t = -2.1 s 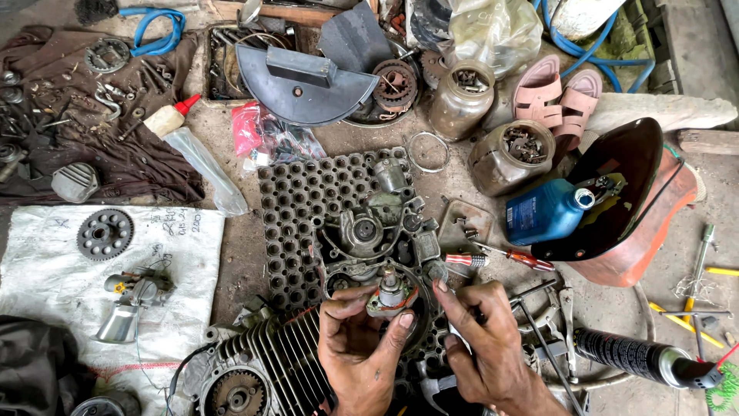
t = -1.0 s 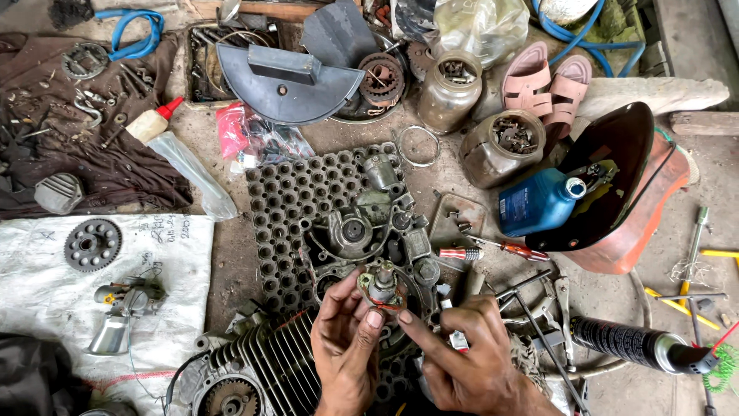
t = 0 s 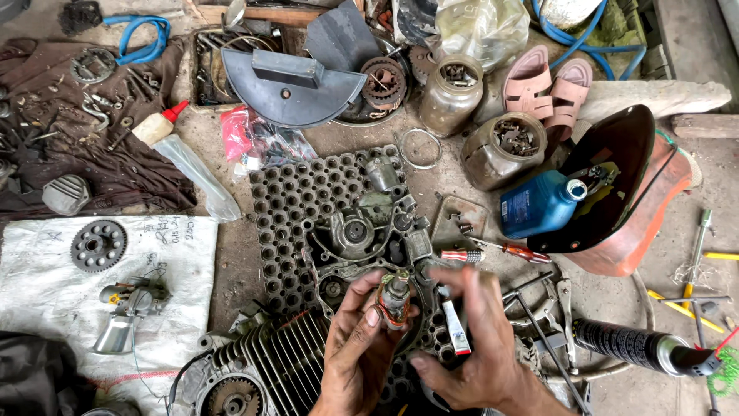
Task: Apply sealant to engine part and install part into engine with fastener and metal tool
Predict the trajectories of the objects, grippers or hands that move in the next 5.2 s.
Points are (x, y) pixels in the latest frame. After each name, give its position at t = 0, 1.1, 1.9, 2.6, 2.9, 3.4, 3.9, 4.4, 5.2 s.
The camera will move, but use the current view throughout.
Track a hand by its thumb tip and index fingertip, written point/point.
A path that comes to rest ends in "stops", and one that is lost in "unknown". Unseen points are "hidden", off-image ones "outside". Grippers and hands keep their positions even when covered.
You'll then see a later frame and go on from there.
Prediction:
metal cam chain tensioner with red sealant on its flange: (394, 300) (408, 311) (416, 296) (387, 298) (386, 302) (387, 307) (384, 294) (400, 300) (399, 294)
left hand: (376, 316)/(381, 275) (376, 301)/(420, 309) (426, 336)/(387, 274) (402, 340)/(361, 278) (400, 349)/(359, 279) (399, 353)/(362, 280) (397, 336)/(360, 274) (412, 343)/(380, 273) (413, 333)/(374, 275)
right hand: (416, 357)/(471, 271) (427, 312)/(471, 198) (419, 302)/(457, 194) (445, 333)/(446, 285) (452, 331)/(452, 289) (455, 329)/(458, 293) (454, 331)/(457, 285) (414, 340)/(422, 303) (429, 353)/(417, 299)

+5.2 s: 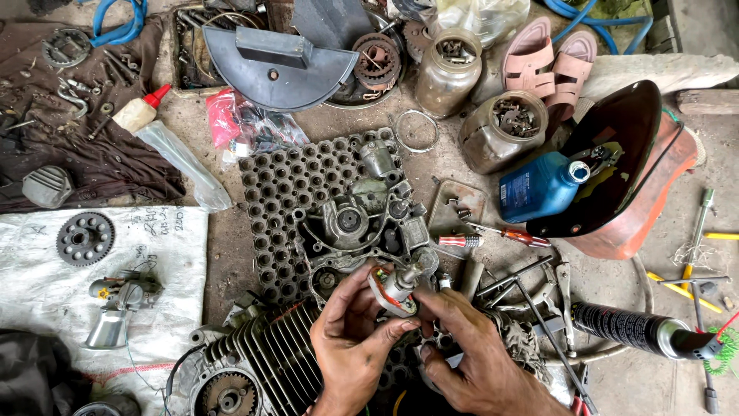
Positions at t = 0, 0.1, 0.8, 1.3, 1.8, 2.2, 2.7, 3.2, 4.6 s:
metal cam chain tensioner with red sealant on its flange: (395, 288) (397, 289) (393, 291) (396, 293) (392, 292) (388, 291) (389, 294) (392, 295) (405, 303)
left hand: (410, 328)/(369, 268) (411, 325)/(370, 269) (409, 320)/(365, 278) (410, 317)/(367, 286) (411, 321)/(360, 282) (408, 320)/(357, 280) (405, 320)/(359, 288) (404, 315)/(361, 293) (403, 312)/(380, 301)
right hand: (426, 348)/(414, 293) (433, 348)/(415, 297) (454, 349)/(425, 297) (446, 345)/(417, 305) (451, 341)/(424, 294) (452, 336)/(418, 301) (457, 336)/(419, 309) (455, 338)/(418, 311) (456, 349)/(422, 317)

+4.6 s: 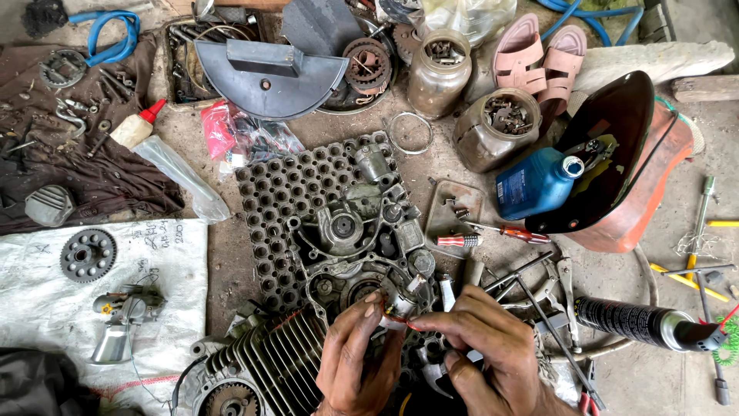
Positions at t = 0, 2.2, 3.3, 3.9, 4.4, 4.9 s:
metal cam chain tensioner with red sealant on its flange: (400, 309) (382, 293) (374, 289) (368, 287) (373, 284) (376, 292)
left hand: (399, 317)/(374, 308) (391, 314)/(356, 299) (342, 307)/(392, 278) (338, 303)/(385, 276) (358, 318)/(383, 270) (372, 331)/(363, 271)
right hand: (451, 353)/(414, 323) (402, 411)/(377, 317) (398, 354)/(407, 277) (409, 338)/(395, 273) (411, 358)/(394, 294) (422, 372)/(398, 313)

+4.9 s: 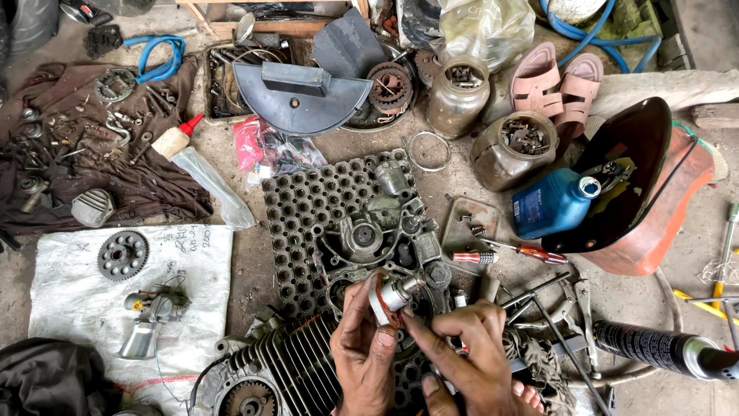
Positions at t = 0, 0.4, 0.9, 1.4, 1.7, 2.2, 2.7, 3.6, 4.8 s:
metal cam chain tensioner with red sealant on its flange: (391, 297) (391, 300) (387, 297) (392, 293) (393, 303) (407, 307) (379, 317) (370, 312) (386, 312)
left hand: (386, 332)/(379, 277) (389, 336)/(375, 277) (372, 331)/(382, 281) (354, 308)/(405, 284) (353, 310)/(414, 299) (420, 331)/(371, 289) (402, 354)/(359, 288) (387, 355)/(359, 286) (403, 349)/(354, 298)
right hand: (433, 371)/(411, 315) (441, 377)/(416, 318) (453, 372)/(425, 311) (397, 330)/(461, 216) (399, 331)/(453, 206) (400, 332)/(499, 231) (427, 372)/(438, 260) (434, 369)/(413, 295) (465, 350)/(432, 309)

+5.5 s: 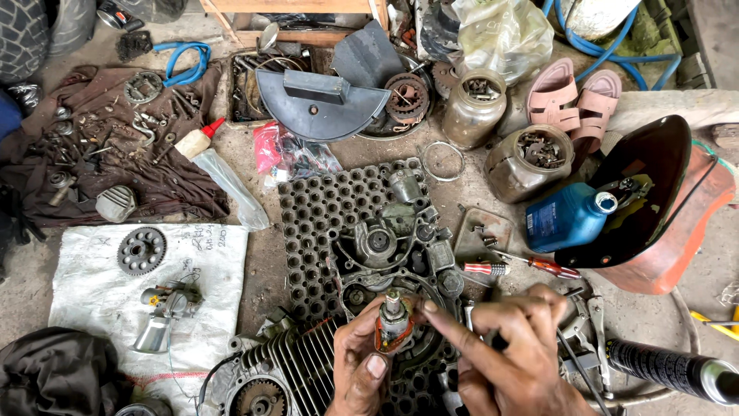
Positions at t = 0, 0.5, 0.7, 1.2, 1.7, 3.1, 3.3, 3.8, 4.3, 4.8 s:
metal cam chain tensioner with red sealant on its flange: (394, 321) (403, 320) (406, 320) (397, 315) (394, 306) (388, 304) (394, 312) (411, 321) (421, 319) (429, 249)
left hand: (382, 362)/(415, 308) (385, 359)/(417, 311) (391, 359)/(426, 309) (382, 356)/(413, 298) (396, 340)/(398, 289) (400, 339)/(372, 283) (411, 349)/(368, 290) (414, 351)/(378, 309) (431, 353)/(393, 321) (252, 363)/(243, 347)
right hand: (475, 350)/(437, 306) (475, 354)/(438, 320) (470, 359)/(432, 301) (455, 359)/(420, 304) (461, 360)/(417, 326) (456, 347)/(436, 309) (440, 353)/(448, 272) (406, 352)/(469, 267) (418, 349)/(469, 278) (458, 277)/(441, 196)

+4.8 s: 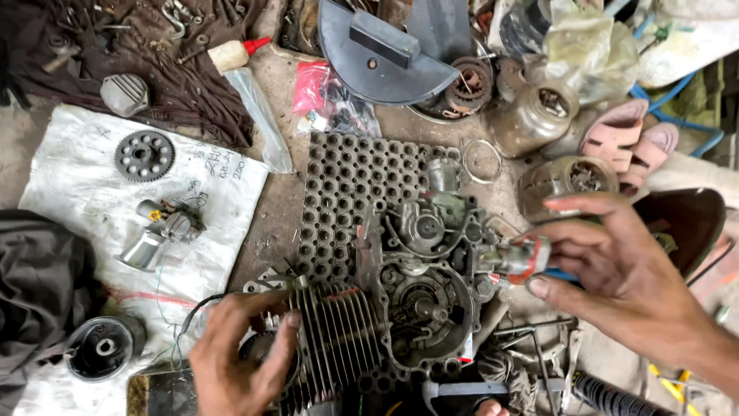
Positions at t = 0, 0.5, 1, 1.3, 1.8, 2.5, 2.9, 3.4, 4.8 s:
metal cam chain tensioner with red sealant on its flange: (516, 259) (305, 224) (334, 241) (332, 249) (335, 255) (327, 255) (332, 266) (324, 261) (310, 269)
left hand: (293, 322)/(283, 302) (195, 277)/(190, 264) (207, 257)/(210, 255) (238, 251)/(237, 245) (244, 248)/(242, 243) (251, 250)/(250, 244) (268, 251)/(287, 245) (289, 267)/(304, 257) (217, 249)/(288, 266)
right hand: (541, 297)/(550, 210) (325, 231)/(291, 192) (342, 249)/(320, 236) (340, 249)/(319, 247) (339, 257)/(320, 260) (328, 256)/(318, 260) (339, 270)/(324, 264) (338, 273)/(328, 266) (347, 299)/(329, 281)

